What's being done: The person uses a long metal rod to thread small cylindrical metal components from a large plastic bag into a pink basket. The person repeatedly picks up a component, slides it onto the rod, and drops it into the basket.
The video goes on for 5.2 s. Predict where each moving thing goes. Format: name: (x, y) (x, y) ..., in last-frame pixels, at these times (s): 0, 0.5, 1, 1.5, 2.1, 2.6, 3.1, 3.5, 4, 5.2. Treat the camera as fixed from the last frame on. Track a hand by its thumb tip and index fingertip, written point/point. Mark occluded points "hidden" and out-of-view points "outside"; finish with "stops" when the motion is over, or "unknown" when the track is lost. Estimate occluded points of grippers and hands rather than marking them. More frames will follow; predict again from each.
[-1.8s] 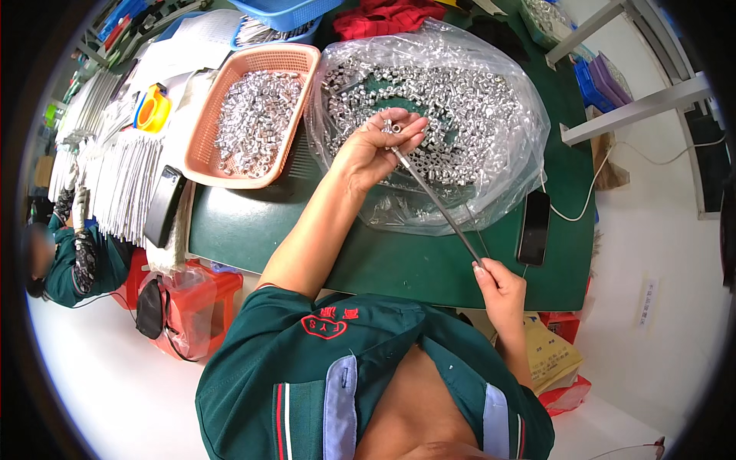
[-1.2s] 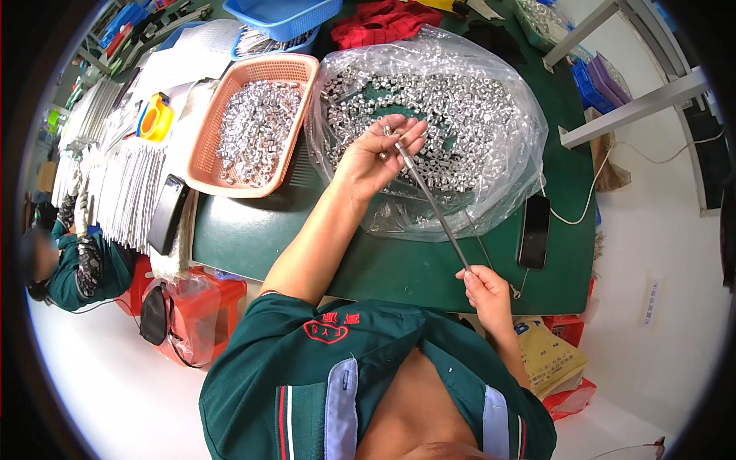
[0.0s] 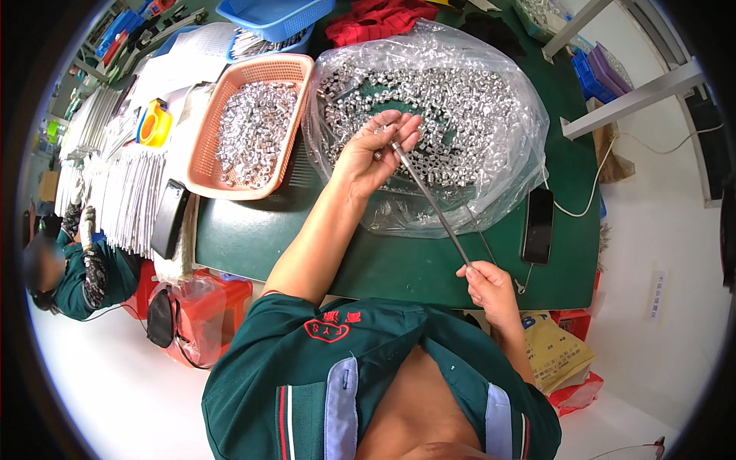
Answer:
long metal rod: (437, 210) (437, 214) (430, 208) (423, 216) (431, 211) (431, 209) (444, 201) (436, 209) (429, 208) (434, 212)
left hand: (392, 128)/(395, 114) (399, 133)/(397, 118) (391, 125)/(396, 114) (393, 130)/(391, 117) (391, 126)/(403, 131) (389, 125)/(404, 133) (385, 120)/(415, 121) (396, 128)/(406, 117) (391, 130)/(401, 115) (393, 130)/(398, 108)
right hand: (469, 270)/(460, 275) (468, 269)/(460, 271) (458, 269)/(449, 272) (455, 272)/(444, 285) (457, 267)/(448, 275) (455, 265)/(446, 271) (468, 264)/(457, 274) (463, 272)/(453, 280) (454, 271)/(445, 278) (460, 276)/(453, 279)

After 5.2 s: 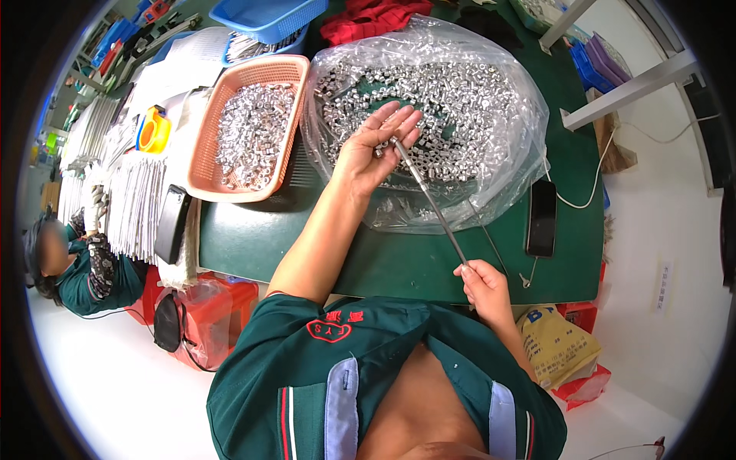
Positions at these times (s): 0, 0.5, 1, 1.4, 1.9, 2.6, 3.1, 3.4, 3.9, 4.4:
handful of small metal cylinders: (384, 144) (385, 143) (390, 151) (395, 150) (386, 152) (389, 152) (383, 152) (389, 155) (389, 158) (392, 161)
left hand: (392, 127)/(396, 105) (397, 130)/(399, 113) (392, 123)/(408, 123) (381, 115)/(417, 123) (395, 130)/(405, 115) (394, 130)/(406, 113) (394, 126)/(403, 114) (396, 125)/(411, 118) (398, 129)/(411, 115) (397, 126)/(416, 122)
right hand: (464, 271)/(457, 275) (461, 273)/(453, 282) (463, 266)/(454, 276) (466, 260)/(458, 266) (467, 269)/(460, 272) (483, 276)/(475, 280) (483, 279)/(480, 281) (481, 275)/(476, 278) (478, 271)/(473, 274) (469, 268)/(462, 276)

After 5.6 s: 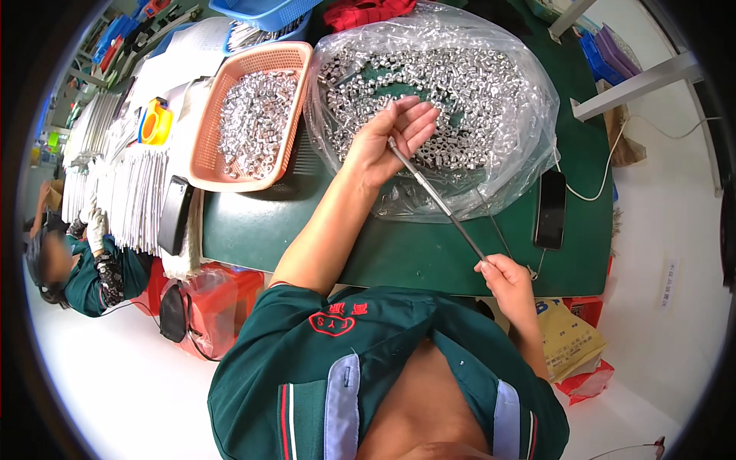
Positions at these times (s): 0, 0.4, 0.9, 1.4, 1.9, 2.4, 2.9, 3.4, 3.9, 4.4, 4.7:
long metal rod: (442, 204) (442, 205) (439, 209) (448, 190) (496, 179) (481, 186) (484, 187) (476, 185) (447, 190) (447, 193) (451, 198)
handful of small metal cylinders: hidden hidden hidden hidden hidden hidden (474, 97) (407, 89) (389, 125) (386, 137) (390, 142)
left hand: (389, 101)/(415, 101) (394, 105)/(422, 107) (383, 106)/(412, 110) (390, 99)/(435, 109) (432, 134)/(438, 104) (478, 131)/(494, 104) (481, 112)/(478, 101) (404, 67)/(421, 76) (385, 99)/(405, 113) (389, 107)/(406, 124) (398, 113)/(409, 133)
right hand: (485, 267)/(480, 271) (481, 264)/(478, 267) (472, 265)/(470, 265) (473, 254)/(464, 259) (504, 250)/(494, 253) (492, 257)/(484, 259) (492, 257)/(483, 258) (489, 252)/(480, 256) (474, 258)/(468, 263) (480, 262)/(474, 265) (490, 259)/(489, 260)

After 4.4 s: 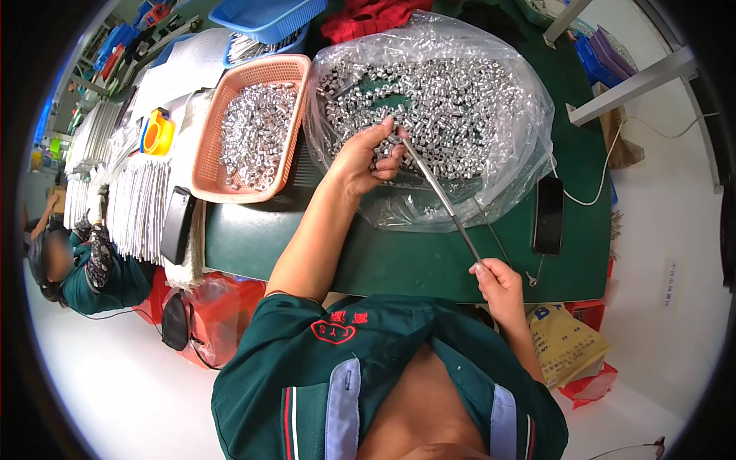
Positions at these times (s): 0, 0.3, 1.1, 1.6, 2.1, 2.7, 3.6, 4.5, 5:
left hand: (386, 119)/(403, 135) (395, 124)/(406, 144) (396, 128)/(410, 148) (393, 123)/(413, 142) (388, 118)/(407, 132) (393, 127)/(406, 139) (388, 119)/(402, 138) (372, 113)/(390, 127) (379, 113)/(394, 129)
right hand: (479, 269)/(473, 272) (488, 267)/(488, 267) (494, 261)/(495, 259) (481, 262)/(474, 271) (476, 260)/(472, 261) (480, 253)/(479, 253) (488, 259)/(486, 262) (479, 260)/(474, 266) (482, 261)/(478, 264)

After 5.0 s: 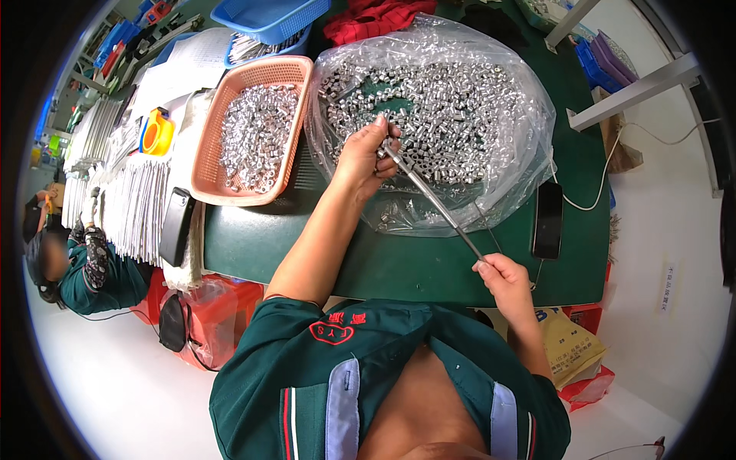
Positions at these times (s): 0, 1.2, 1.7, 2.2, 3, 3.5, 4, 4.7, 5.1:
long metal rod: (440, 207) (440, 202) (433, 195) (436, 194) (434, 196) (433, 198) (441, 199) (447, 193) (442, 201)
left hand: (381, 117)/(396, 133) (377, 120)/(389, 130) (366, 121)/(385, 127) (373, 119)/(386, 126) (375, 121)/(385, 124) (379, 123)/(388, 122) (391, 131)/(402, 134) (383, 124)/(401, 129) (388, 125)/(407, 135)
right hand: (482, 266)/(478, 268) (485, 259)/(489, 254) (475, 255)/(480, 250) (480, 252)/(483, 248) (473, 253)/(477, 251) (467, 257)/(462, 259) (477, 258)/(476, 254) (476, 257)/(467, 263) (476, 265)/(472, 267)

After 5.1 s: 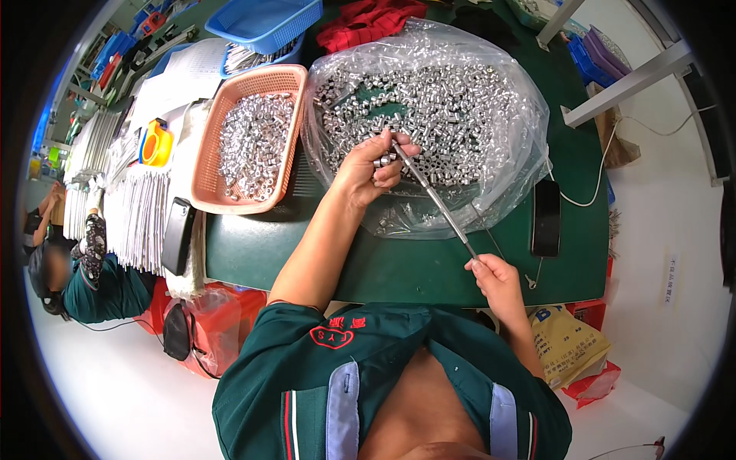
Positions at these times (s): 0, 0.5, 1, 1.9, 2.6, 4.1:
long metal rod: (439, 204) (435, 203) (436, 203) (434, 202) (444, 203) (455, 214)
handful of small metal cylinders: (385, 159) (387, 157) (386, 156) (383, 160) (398, 165) (409, 179)
left hand: (383, 130)/(401, 140) (378, 127)/(400, 140) (378, 126)/(400, 140) (382, 130)/(400, 137) (395, 134)/(415, 146) (408, 145)/(429, 159)
right hand: (476, 265)/(471, 268) (470, 267)/(465, 271) (474, 266)/(465, 278) (468, 262)/(460, 272) (470, 258)/(461, 267) (483, 277)/(475, 283)

